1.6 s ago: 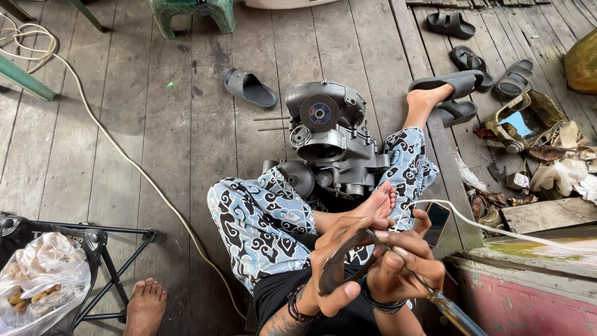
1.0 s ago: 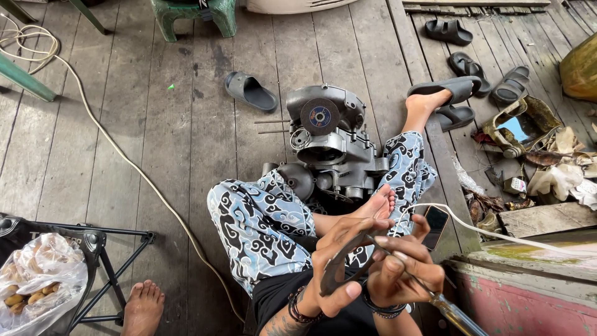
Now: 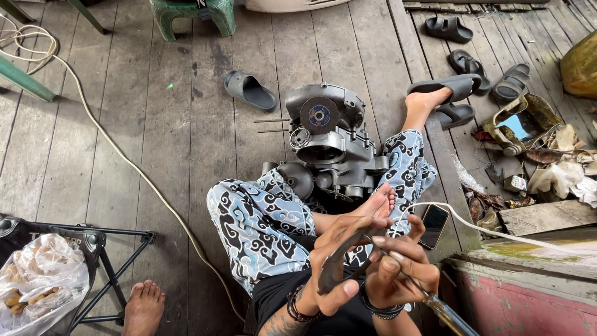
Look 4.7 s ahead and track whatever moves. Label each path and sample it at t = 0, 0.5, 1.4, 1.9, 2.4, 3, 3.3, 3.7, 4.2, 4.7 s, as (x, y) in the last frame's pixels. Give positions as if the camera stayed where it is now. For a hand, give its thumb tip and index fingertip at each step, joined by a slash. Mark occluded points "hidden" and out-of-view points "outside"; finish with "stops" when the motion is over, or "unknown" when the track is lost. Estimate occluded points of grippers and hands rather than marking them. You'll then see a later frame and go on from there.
brown ring-shaped clutch plate: (348, 260) (350, 264) (358, 239) (384, 256) (396, 265) (408, 274) (424, 291) (441, 304) stops
screwdriver with dark translucent handle: (429, 298) (439, 298) (462, 304) (463, 327) outside outside (468, 333) outside outside outside
left hand: (356, 287)/(374, 221) (358, 293)/(377, 224) (343, 242)/(371, 192) (367, 251)/(401, 211) (387, 267)/(412, 220) (403, 286)/(418, 229) (427, 316)/(431, 245) outside/(448, 260) outside/(450, 267) outside/(448, 268)
right hand: (395, 261)/(402, 261) (402, 257)/(408, 259) (426, 277)/(430, 272) (428, 298)/(424, 292) (445, 329)/(455, 324) outside/(433, 307) outside/(455, 306) (477, 335)/(473, 311) outside/(476, 314) (484, 334)/(474, 311)

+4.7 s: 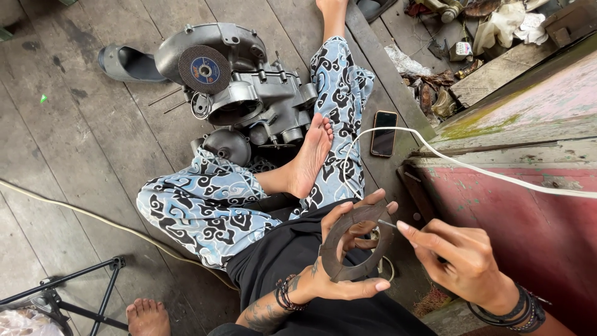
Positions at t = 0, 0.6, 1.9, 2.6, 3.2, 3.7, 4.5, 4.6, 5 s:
brown ring-shaped clutch plate: (356, 244) (358, 245) (361, 246) (359, 247) (360, 248) (354, 247) (349, 248) (351, 248) (354, 256)
screwdriver with dark translucent handle: (424, 243) (428, 240) (431, 238) (428, 243) (429, 244) (436, 247) (440, 244) (432, 252) (432, 249)
left hand: (385, 284)/(351, 206) (388, 284)/(357, 211) (392, 288)/(359, 213) (392, 289)/(357, 214) (393, 290)/(356, 214) (369, 296)/(345, 199) (365, 297)/(337, 197) (370, 299)/(338, 200) (381, 306)/(341, 211)
right hand: (419, 239)/(402, 225) (421, 235)/(406, 222) (424, 233)/(410, 220) (423, 241)/(406, 226) (422, 241)/(407, 226) (433, 245)/(435, 227) (440, 248)/(424, 225) (420, 261)/(409, 241) (422, 248)/(411, 233)

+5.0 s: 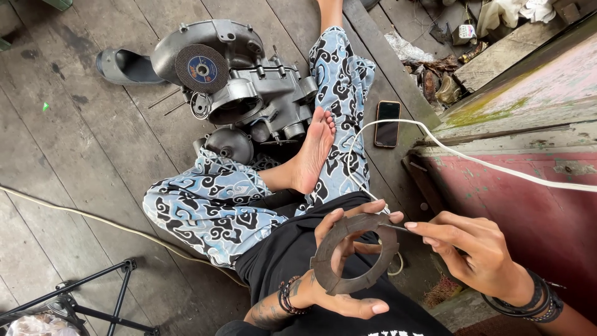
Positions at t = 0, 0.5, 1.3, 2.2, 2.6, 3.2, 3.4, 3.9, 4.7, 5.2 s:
brown ring-shaped clutch plate: (355, 254) (362, 255) (366, 260) (364, 261) (356, 260) (365, 261) stops
screwdriver with dark translucent handle: (436, 243) (438, 246) (441, 249) (430, 259) (438, 250) (432, 251) stops
left hand: (384, 303)/(340, 209) (389, 312)/(351, 213) (396, 309)/(357, 225) (395, 308)/(359, 227) (384, 307)/(341, 220) (394, 308)/(355, 221) stops
right hand: (426, 241)/(414, 226) (428, 242)/(415, 229) (434, 248)/(419, 235) (425, 259)/(407, 250) (428, 247)/(419, 234) (423, 251)/(410, 235) stops

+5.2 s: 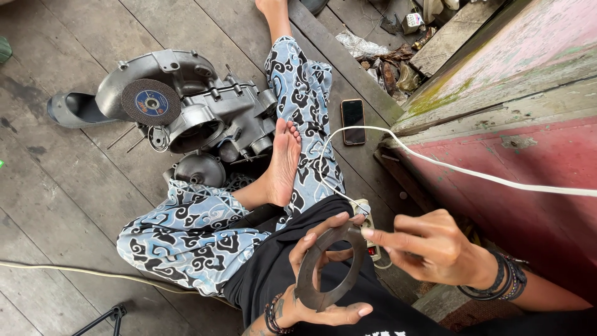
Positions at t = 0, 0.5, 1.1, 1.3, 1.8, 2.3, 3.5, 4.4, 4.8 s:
brown ring-shaped clutch plate: (330, 266) (331, 266) (332, 266) (331, 266) (297, 242) (276, 231) (249, 196) (238, 203) (236, 206)
screwdriver with dark translucent handle: (394, 244) (393, 249) (395, 243) (395, 240) (411, 211) (398, 240) (345, 244) (335, 252) (330, 261)
left hand: (368, 306)/(312, 232) (368, 305)/(311, 231) (368, 306)/(312, 231) (369, 304)/(313, 230) (285, 262)/(289, 186) (278, 259)/(263, 175) (189, 242)/(248, 127) (191, 237)/(229, 135) (198, 235)/(230, 143)
right hand: (391, 244)/(367, 232) (388, 251)/(364, 239) (391, 244)/(368, 233) (389, 242)/(365, 230) (413, 197)/(395, 202) (403, 251)/(366, 241) (305, 234)/(299, 221) (299, 239)/(298, 230) (298, 242)/(297, 237)

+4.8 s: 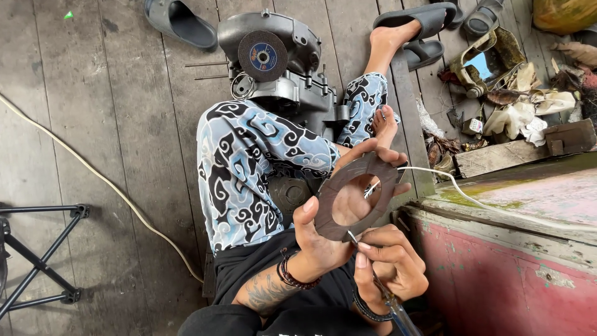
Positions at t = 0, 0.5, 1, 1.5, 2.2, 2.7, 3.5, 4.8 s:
brown ring-shaped clutch plate: (356, 198) (350, 199) (342, 196) (342, 204) (356, 210) (349, 204) (348, 206) (374, 218)
screwdriver with dark translucent handle: (385, 292) (377, 295) (373, 296) (376, 298) (380, 300) (378, 303) (381, 307) (408, 306)
left hand: (315, 203)/(374, 141) (311, 204)/(373, 147) (304, 201)/(367, 144) (307, 211)/(374, 154) (321, 209)/(385, 159) (313, 209)/(375, 154) (313, 213)/(376, 158) (353, 184)/(407, 188)
right hand: (358, 258)/(362, 253) (357, 264)/(362, 261) (354, 265)/(359, 266) (362, 263)/(365, 261) (369, 267)/(375, 266) (364, 273)/(369, 271) (365, 275)/(369, 273) (395, 271)/(412, 274)

